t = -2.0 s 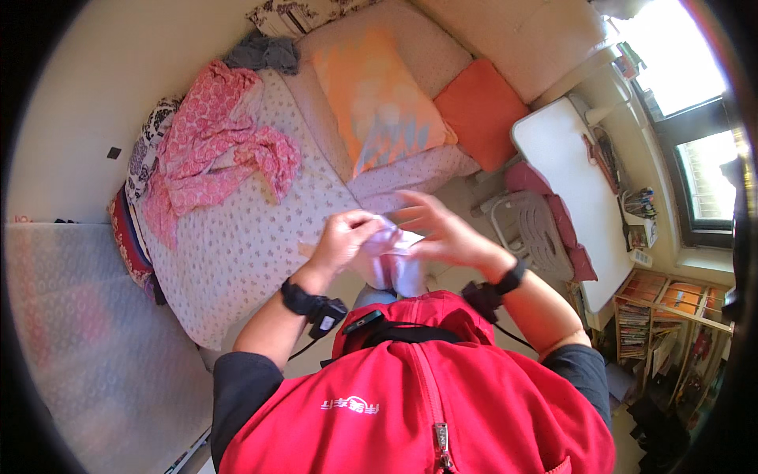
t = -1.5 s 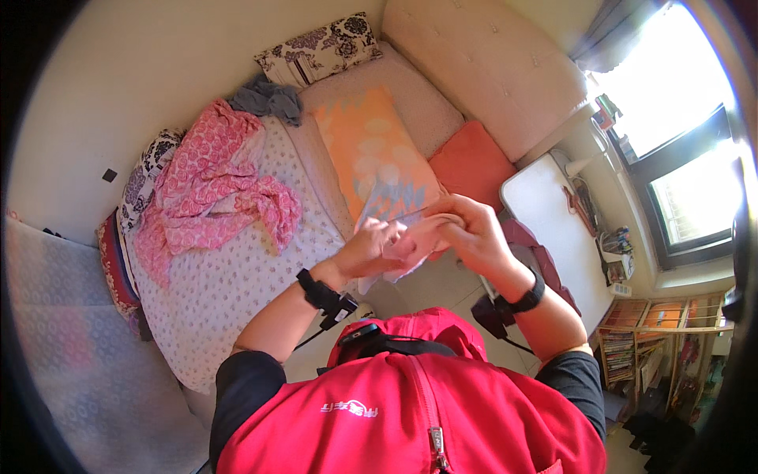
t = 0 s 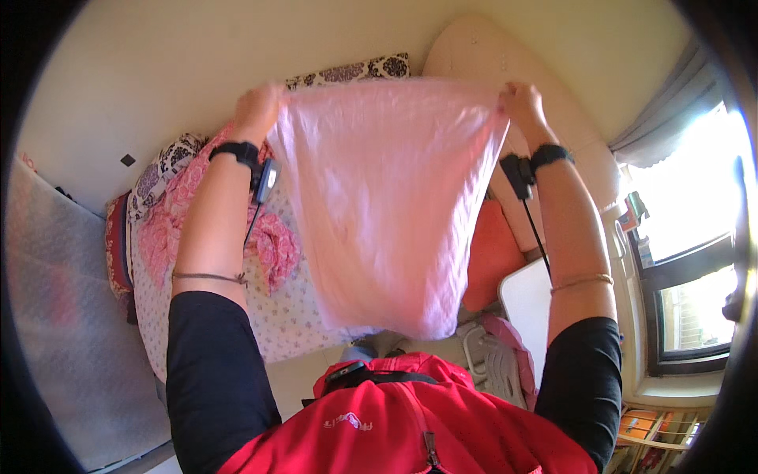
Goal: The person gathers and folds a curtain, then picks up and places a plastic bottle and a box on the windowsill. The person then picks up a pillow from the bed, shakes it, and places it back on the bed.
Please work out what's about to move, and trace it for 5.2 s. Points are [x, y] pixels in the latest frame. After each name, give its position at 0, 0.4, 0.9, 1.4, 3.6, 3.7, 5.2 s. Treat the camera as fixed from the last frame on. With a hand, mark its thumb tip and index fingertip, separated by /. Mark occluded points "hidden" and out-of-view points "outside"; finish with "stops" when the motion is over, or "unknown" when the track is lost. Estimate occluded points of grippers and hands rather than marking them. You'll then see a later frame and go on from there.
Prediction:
light pink pillow towel: [385, 201] [374, 86] [382, 192] [382, 220] [379, 255] [378, 254] [382, 271]
orange patterned pillow: [384, 223] [384, 223] [384, 223] hidden [380, 253] [379, 253] [379, 273]
left hand: [281, 97]/[278, 96] [244, 70]/[248, 63] [320, 258]/[323, 255] [337, 308]/[339, 309] [347, 274]/[347, 276] [348, 268]/[348, 271] [347, 287]/[349, 288]
right hand: [505, 91]/[508, 90] [523, 76]/[520, 71] [461, 247]/[459, 244] [458, 291]/[455, 290] [431, 313]/[435, 307] [431, 312]/[435, 307] [419, 303]/[422, 297]

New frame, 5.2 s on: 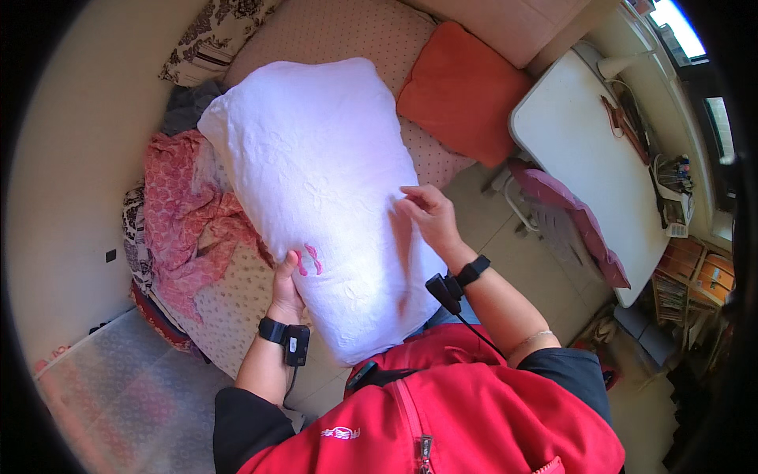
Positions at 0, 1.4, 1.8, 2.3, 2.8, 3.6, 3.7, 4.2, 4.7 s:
light pink pillow towel: [332, 196] [327, 202] [325, 203] [330, 193] [329, 187] [349, 172] [351, 178] [338, 180] [322, 167]
orange patterned pillow: [332, 199] [327, 203] [325, 204] [329, 196] [328, 191] [344, 178] [349, 183] [342, 185] [332, 174]
left hand: [290, 253]/[311, 237] [305, 273]/[321, 246] [305, 273]/[321, 248] [301, 265]/[319, 240] [305, 261]/[323, 236] [314, 246]/[330, 226] [316, 248]/[331, 228] [305, 253]/[323, 230] [290, 244]/[313, 225]
right hand: [406, 205]/[407, 194] [395, 206]/[395, 197] [410, 198]/[409, 195] [424, 209]/[425, 196] [400, 198]/[402, 195] [366, 263]/[359, 216] [424, 233]/[434, 204] [426, 243]/[437, 217] [331, 196]/[319, 156]

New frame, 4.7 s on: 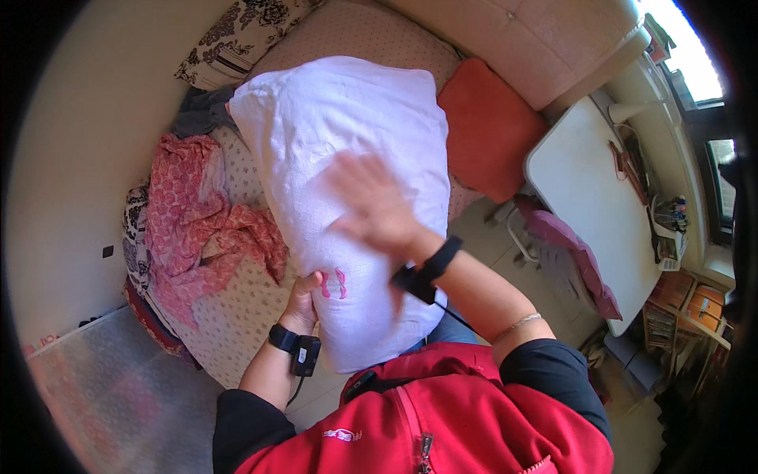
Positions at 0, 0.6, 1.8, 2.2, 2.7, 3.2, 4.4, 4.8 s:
light pink pillow towel: [353, 199] [335, 185] [368, 166] [365, 171] [382, 191] [385, 190] [374, 181] [368, 174]
orange patterned pillow: [353, 201] [347, 193] [379, 186] [379, 186] [393, 200] [396, 197] [383, 188] [377, 182]
left hand: [320, 274]/[338, 254] [290, 239]/[307, 242] [292, 132]/[284, 131] [336, 161]/[324, 143] [364, 266]/[353, 266] [377, 294]/[371, 288] [353, 209]/[326, 206] [342, 213]/[334, 210]
right hand: [360, 228]/[352, 189] [421, 214]/[424, 200] [397, 76]/[400, 74] [412, 162]/[410, 142] [463, 257]/[467, 259] [463, 264]/[467, 251] [424, 200]/[434, 176] [428, 205]/[436, 186]

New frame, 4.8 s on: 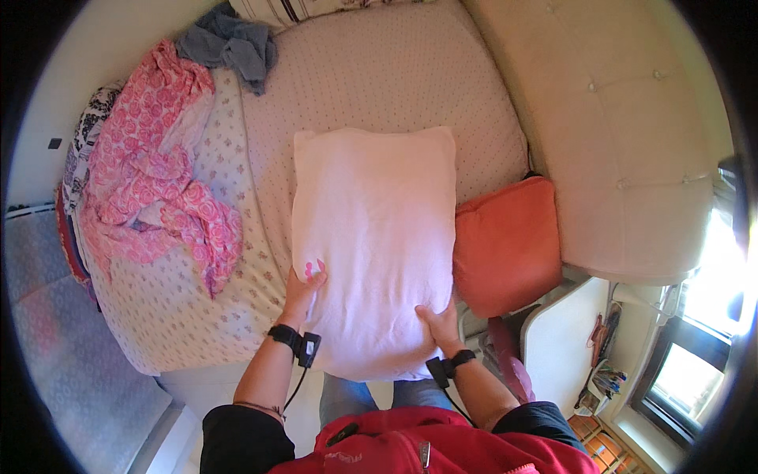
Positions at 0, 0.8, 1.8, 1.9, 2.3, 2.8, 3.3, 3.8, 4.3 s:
light pink pillow towel: [374, 246] [436, 106] [441, 98] stops
orange patterned pillow: [374, 249] [436, 106] [443, 93] [446, 90] [444, 96] stops
left hand: [322, 271]/[313, 258] [398, 86]/[372, 70] [426, 179]/[421, 169] [425, 177]/[422, 166] [408, 192]/[399, 181] [439, 170]/[437, 167] [410, 182]/[400, 173] [371, 156]/[363, 130] [367, 158]/[360, 133]
right hand: [419, 307]/[434, 286] [490, 95]/[491, 94] [514, 162]/[517, 153] [516, 169]/[517, 154] [521, 165]/[531, 167] [514, 156]/[512, 150] [460, 168]/[460, 139] [479, 121]/[479, 113] [458, 128]/[456, 121]

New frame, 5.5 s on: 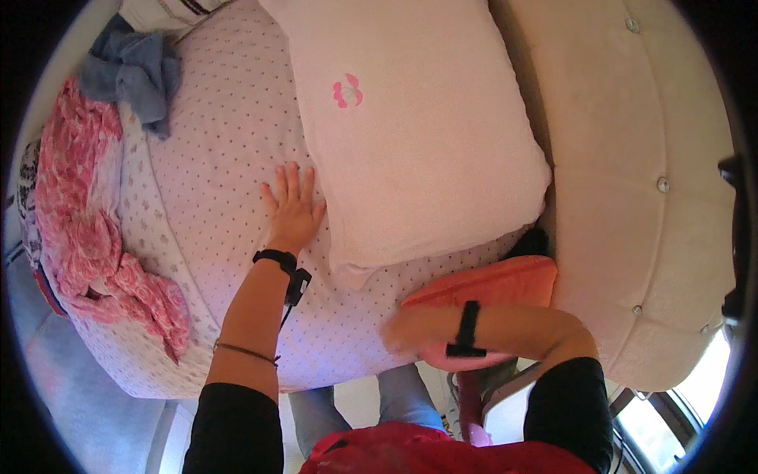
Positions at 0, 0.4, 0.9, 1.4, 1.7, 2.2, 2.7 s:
light pink pillow towel: [420, 124] [420, 124] [420, 124] [420, 124] [420, 124] [417, 99] [404, 101]
left hand: [320, 204]/[307, 171] [323, 204]/[309, 170] [303, 168]/[289, 135] [273, 208]/[257, 178] [239, 208]/[223, 181] [241, 211]/[226, 183] [241, 214]/[226, 184]
right hand: [370, 260]/[351, 226] [374, 287]/[356, 265] [396, 369]/[385, 358] [371, 137]/[363, 106] [340, 277]/[325, 259] [307, 69]/[313, 48] [340, 139]/[332, 111]

